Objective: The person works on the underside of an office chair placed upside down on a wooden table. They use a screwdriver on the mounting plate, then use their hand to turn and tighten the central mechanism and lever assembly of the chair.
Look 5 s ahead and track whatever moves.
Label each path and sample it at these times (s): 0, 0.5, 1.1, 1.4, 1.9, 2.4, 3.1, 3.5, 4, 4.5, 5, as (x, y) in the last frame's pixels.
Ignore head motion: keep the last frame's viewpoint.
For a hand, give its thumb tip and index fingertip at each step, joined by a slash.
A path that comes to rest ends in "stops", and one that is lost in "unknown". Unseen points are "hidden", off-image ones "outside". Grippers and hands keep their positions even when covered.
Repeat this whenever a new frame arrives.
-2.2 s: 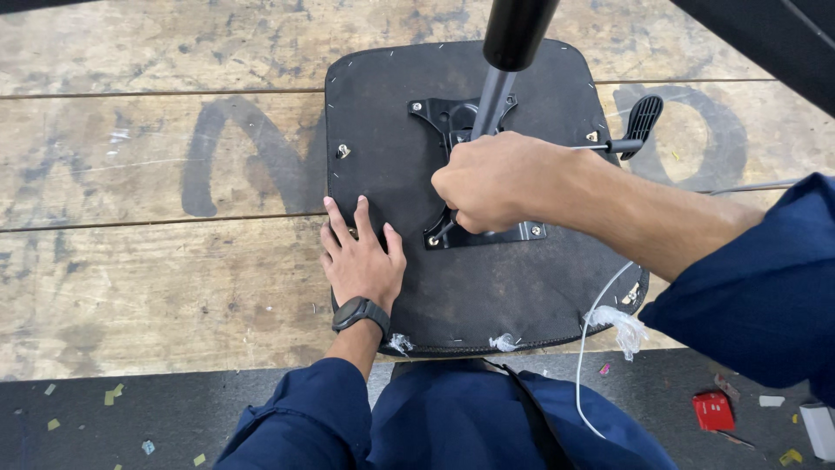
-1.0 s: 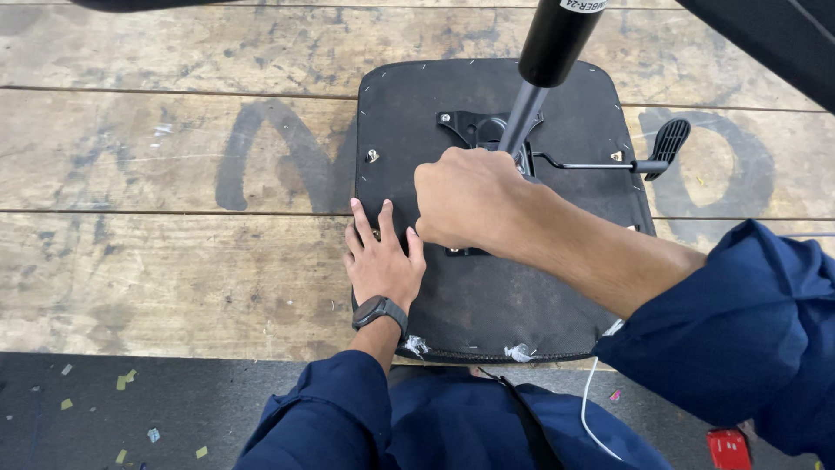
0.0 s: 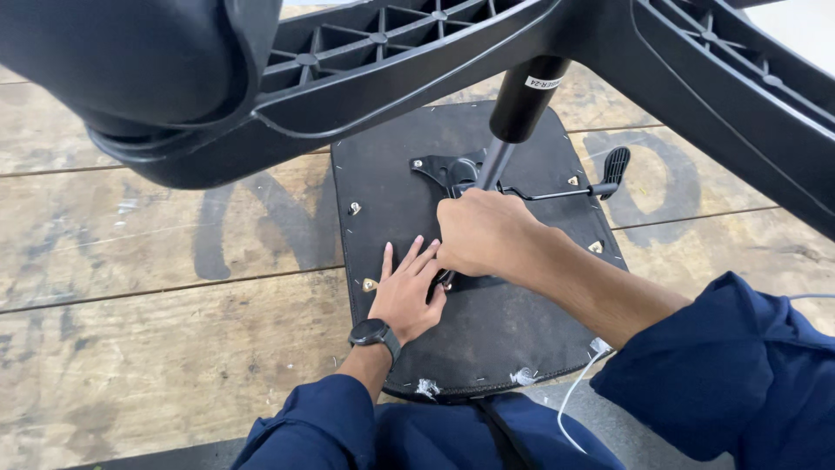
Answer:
right hand: (454, 253)/(467, 241) (470, 239)/(482, 261) (465, 245)/(494, 265) (464, 247)/(483, 261) (460, 246)/(475, 260) (459, 250)/(472, 259) (439, 259)/(459, 248) (447, 266)/(454, 257) (448, 268)/(452, 258) (446, 273)/(452, 268) (443, 274)/(457, 261)

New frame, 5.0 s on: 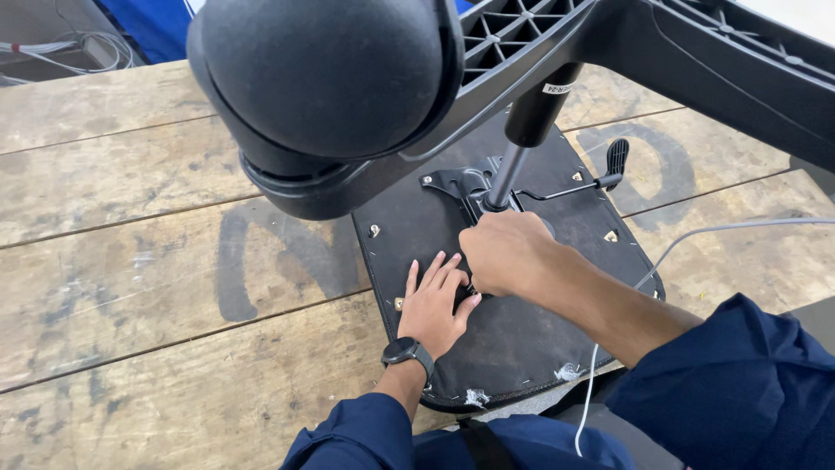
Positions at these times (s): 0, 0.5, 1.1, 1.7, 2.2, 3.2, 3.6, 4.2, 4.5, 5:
left hand: (476, 297)/(464, 284) (464, 290)/(462, 284) (464, 291)/(461, 285) (462, 297)/(460, 277) (463, 295)/(461, 280) (466, 290)/(457, 288) (469, 287)/(457, 276) (470, 284)/(456, 280) (469, 284)/(456, 284) (466, 282)/(454, 270)
right hand: (482, 281)/(494, 267) (486, 279)/(499, 267) (475, 288)/(494, 269) (474, 278)/(483, 270) (480, 277)/(490, 272) (483, 262)/(496, 268) (477, 263)/(491, 265) (475, 263)/(492, 263) (478, 267)/(494, 266) (470, 267)/(478, 256)

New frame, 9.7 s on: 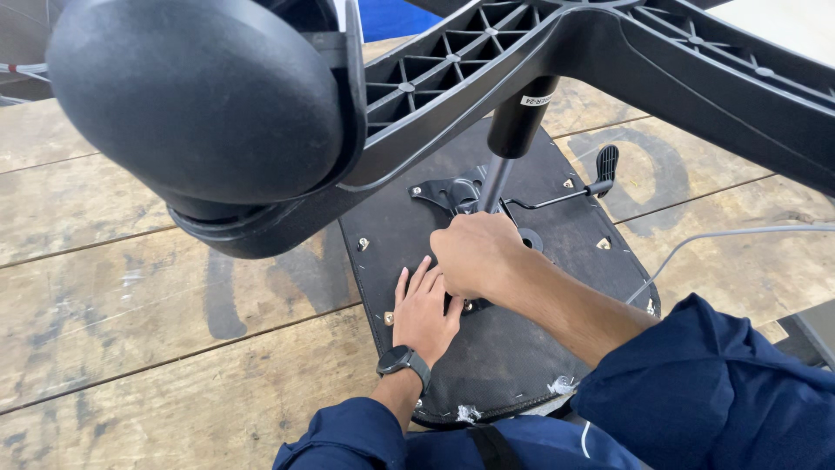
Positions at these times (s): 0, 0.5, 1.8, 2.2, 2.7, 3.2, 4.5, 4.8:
left hand: (460, 295)/(450, 272) (460, 295)/(451, 273) (460, 294)/(451, 272) (458, 296)/(450, 273) (459, 299)/(451, 272) (458, 294)/(451, 288) (461, 290)/(453, 293) (462, 291)/(454, 294)
right hand: (465, 280)/(470, 272) (466, 280)/(467, 270) (467, 281)/(470, 274) (468, 281)/(469, 274) (456, 283)/(453, 271) (459, 282)/(467, 269) (492, 270)/(496, 262) (486, 279)/(495, 263)

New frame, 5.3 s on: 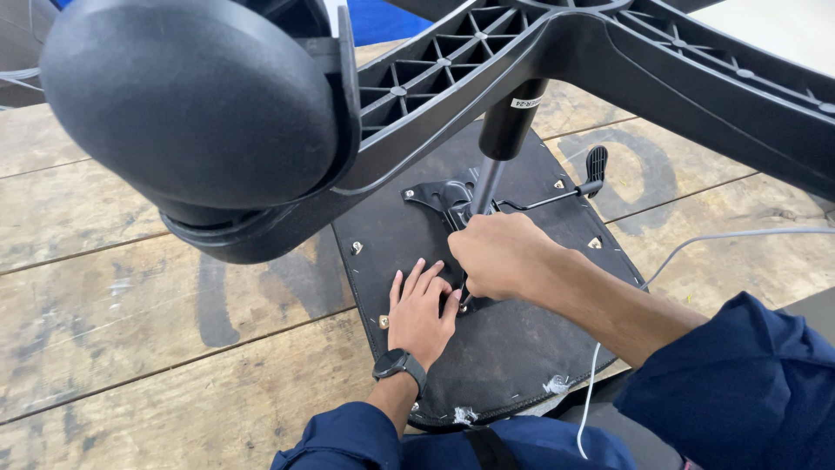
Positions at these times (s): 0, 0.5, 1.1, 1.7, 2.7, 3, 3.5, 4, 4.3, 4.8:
right hand: (484, 281)/(487, 267) (488, 281)/(493, 273) (478, 295)/(477, 286) (473, 299)/(482, 277) (465, 294)/(475, 277) (462, 288)/(470, 276) (462, 286)/(471, 277) (472, 279)/(481, 267) stops

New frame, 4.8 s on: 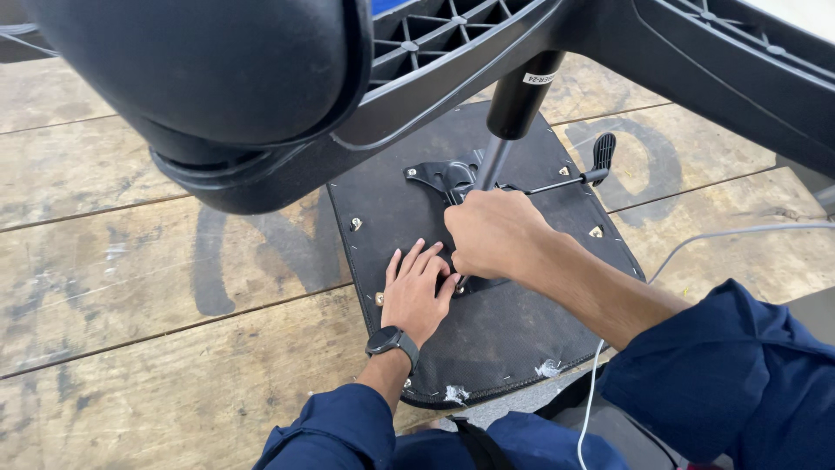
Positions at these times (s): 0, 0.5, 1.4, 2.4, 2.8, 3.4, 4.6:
left hand: (456, 277)/(445, 275) (456, 279)/(445, 278) (471, 297)/(451, 257) (469, 294)/(451, 273) (464, 290)/(453, 284) stops
right hand: (471, 254)/(480, 243) (465, 257)/(476, 245) (452, 256)/(467, 244) (458, 259)/(465, 242) (459, 247)/(470, 237) (458, 254)/(464, 241) (486, 255)/(502, 261)

